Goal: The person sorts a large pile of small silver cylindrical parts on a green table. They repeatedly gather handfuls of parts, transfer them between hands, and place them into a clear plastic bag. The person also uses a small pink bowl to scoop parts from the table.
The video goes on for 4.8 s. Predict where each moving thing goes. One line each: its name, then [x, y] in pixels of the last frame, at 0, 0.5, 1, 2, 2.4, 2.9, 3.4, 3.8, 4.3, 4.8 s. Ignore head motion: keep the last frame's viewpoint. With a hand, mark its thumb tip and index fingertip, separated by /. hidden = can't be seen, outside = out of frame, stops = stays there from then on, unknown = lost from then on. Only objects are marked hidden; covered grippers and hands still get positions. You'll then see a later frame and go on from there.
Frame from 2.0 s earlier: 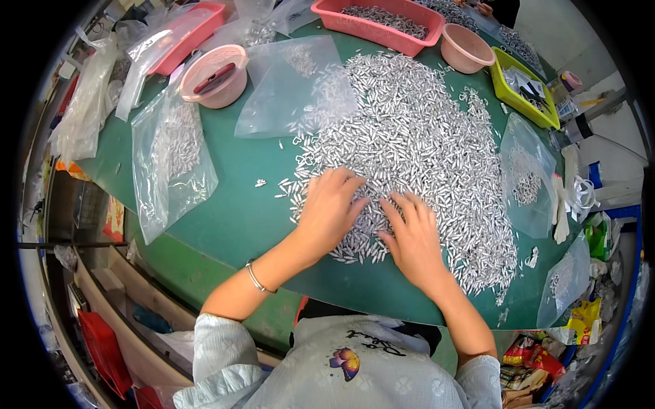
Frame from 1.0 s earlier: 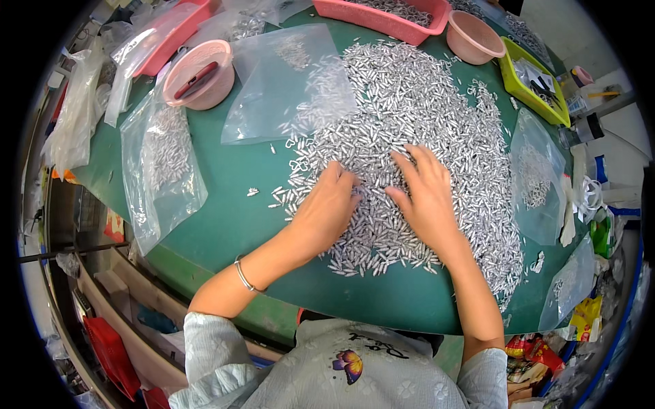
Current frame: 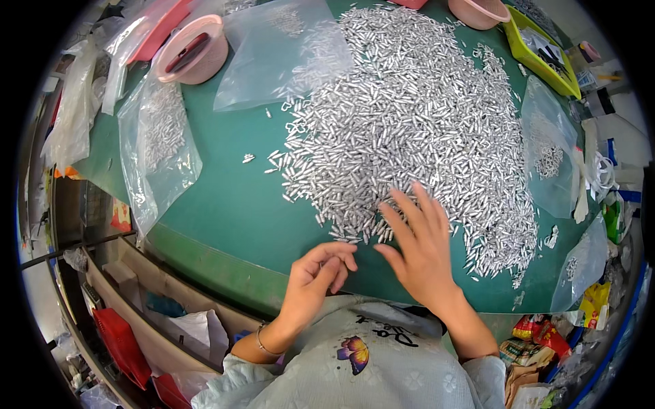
left hand: [338, 259]/[354, 246] [313, 233]/[308, 216] [325, 209]/[315, 187] [336, 172]/[353, 161] [278, 145]/[280, 126] [371, 251]/[395, 221] [451, 261]/[461, 245] [419, 237]/[433, 217] [443, 224]/[465, 211] [397, 250]/[417, 240]
right hand: [380, 248]/[379, 210] [382, 216]/[376, 204] [443, 172]/[442, 160] [425, 211]/[454, 174] [424, 215]/[450, 178] [387, 268]/[391, 241] [507, 254]/[503, 249] [519, 223]/[523, 210] [452, 250]/[478, 221] [423, 281]/[436, 252]

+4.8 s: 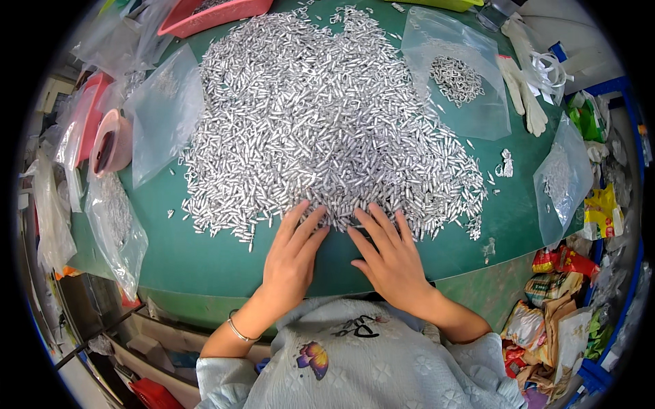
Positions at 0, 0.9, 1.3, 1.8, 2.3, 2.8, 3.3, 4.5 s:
handful of small silver cylindrical parts: hidden [341, 277] [308, 256] hidden hidden hidden hidden hidden
left hand: [310, 246]/[324, 229] [333, 259]/[354, 246] [301, 238]/[319, 221] [262, 228]/[269, 202] [330, 223]/[326, 211] [304, 220]/[297, 205] [317, 205]/[308, 201] [304, 264]/[320, 253]
right hand: [355, 266]/[352, 234] [360, 243]/[365, 231] [377, 204]/[380, 200] [396, 209]/[397, 203] [404, 201]/[389, 199] [355, 204]/[367, 204] [374, 197]/[382, 191] [329, 231]/[318, 211]

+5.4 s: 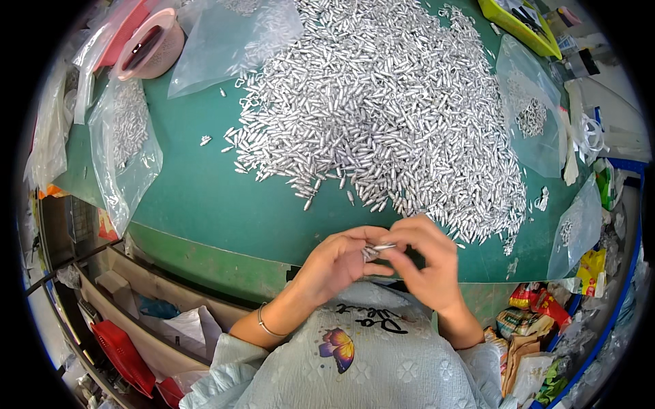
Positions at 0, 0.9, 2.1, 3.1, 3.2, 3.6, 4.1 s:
handful of small silver cylindrical parts: [370, 253] hidden hidden [335, 273] [338, 273] [340, 275] hidden
left hand: [368, 235]/[389, 234] [374, 232]/[371, 204] [349, 191]/[343, 199] [322, 233]/[358, 245] [326, 232]/[368, 249] [324, 235]/[358, 245] unknown
right hand: [387, 251]/[389, 241] [393, 223]/[397, 202] [384, 223]/[387, 203] [344, 282]/[339, 273] [368, 239]/[369, 224] [346, 289]/[338, 276] [352, 218]/[359, 203]

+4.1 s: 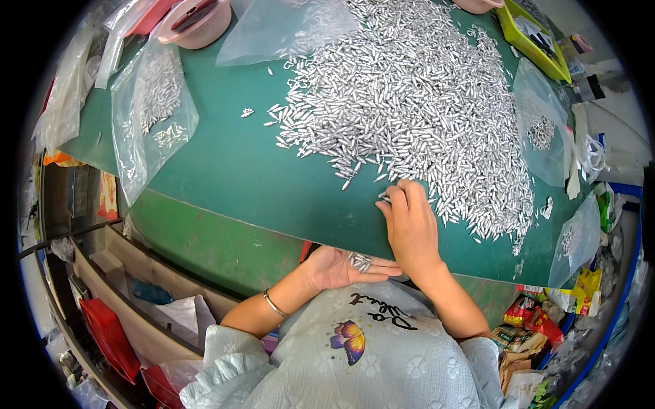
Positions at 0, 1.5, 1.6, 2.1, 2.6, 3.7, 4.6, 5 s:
handful of small silver cylindrical parts: hidden [361, 263] [358, 262] [361, 262] [362, 264] [331, 257] stops
right hand: [379, 207]/[389, 192] [382, 266]/[377, 250] [375, 275]/[368, 261] [408, 244]/[404, 223] [419, 188]/[423, 181] [342, 185]/[343, 163] [334, 206]/[333, 180] [335, 239]/[333, 220]

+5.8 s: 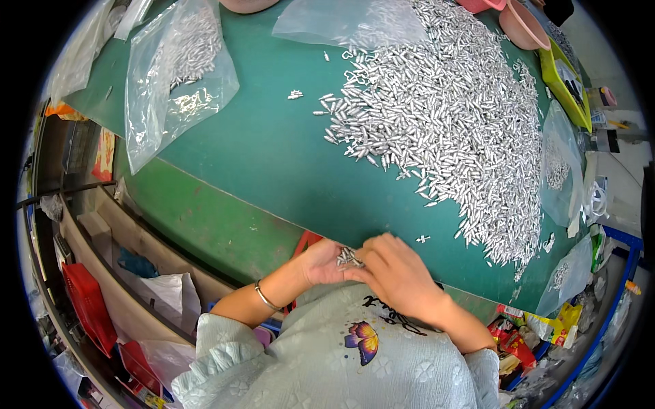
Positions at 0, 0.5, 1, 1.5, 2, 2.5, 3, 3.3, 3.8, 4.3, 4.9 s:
handful of small silver cylindrical parts: [348, 259] [354, 260] [353, 258] [352, 258] [356, 261] [352, 261] [349, 262] [352, 262] [355, 263] [357, 266] [359, 271]
left hand: [346, 220]/[377, 235] [358, 223]/[391, 247] [360, 225]/[389, 247] [355, 226]/[382, 243] [371, 241]/[388, 252] [363, 240]/[380, 250] [365, 246]/[375, 254] [364, 248]/[375, 252] [370, 247]/[389, 252] [369, 250]/[382, 252] [374, 255]/[379, 266]
right hand: [359, 275]/[359, 258] [382, 213]/[381, 180] [383, 228]/[384, 199] [374, 266]/[374, 248] [409, 224]/[408, 216] [368, 277]/[367, 265] [367, 276]/[364, 261] [384, 188]/[390, 180] [394, 236]/[400, 226] [406, 227]/[411, 210] [381, 236]/[378, 215]

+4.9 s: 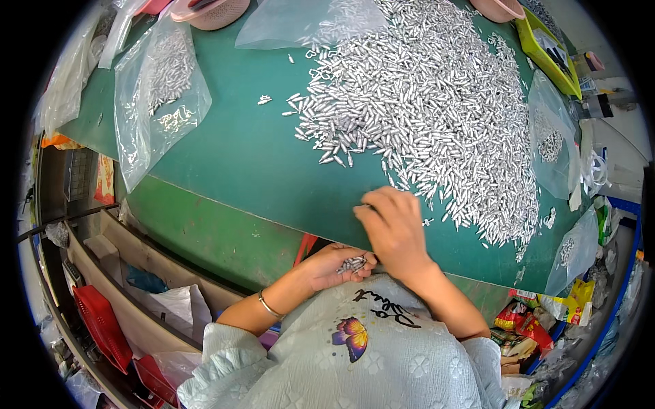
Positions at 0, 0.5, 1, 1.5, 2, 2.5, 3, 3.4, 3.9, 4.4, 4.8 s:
handful of small silver cylindrical parts: [352, 265] [359, 265] [364, 264] [361, 262] [363, 264] [362, 264] [366, 265] stops
left hand: [365, 248]/[371, 259] [371, 250]/[383, 261] [377, 242]/[398, 257] [363, 229]/[388, 241] [368, 230]/[392, 244] [364, 231]/[389, 242] [374, 238]/[394, 251] stops
right hand: [365, 228]/[360, 207] [424, 210]/[429, 199] [406, 212]/[410, 197] [379, 273]/[380, 255] [388, 221]/[390, 209] [385, 268]/[380, 251] [417, 227]/[424, 215] [412, 243]/[418, 229] [396, 268]/[396, 258] [422, 200]/[422, 183] [420, 201]/[416, 190]

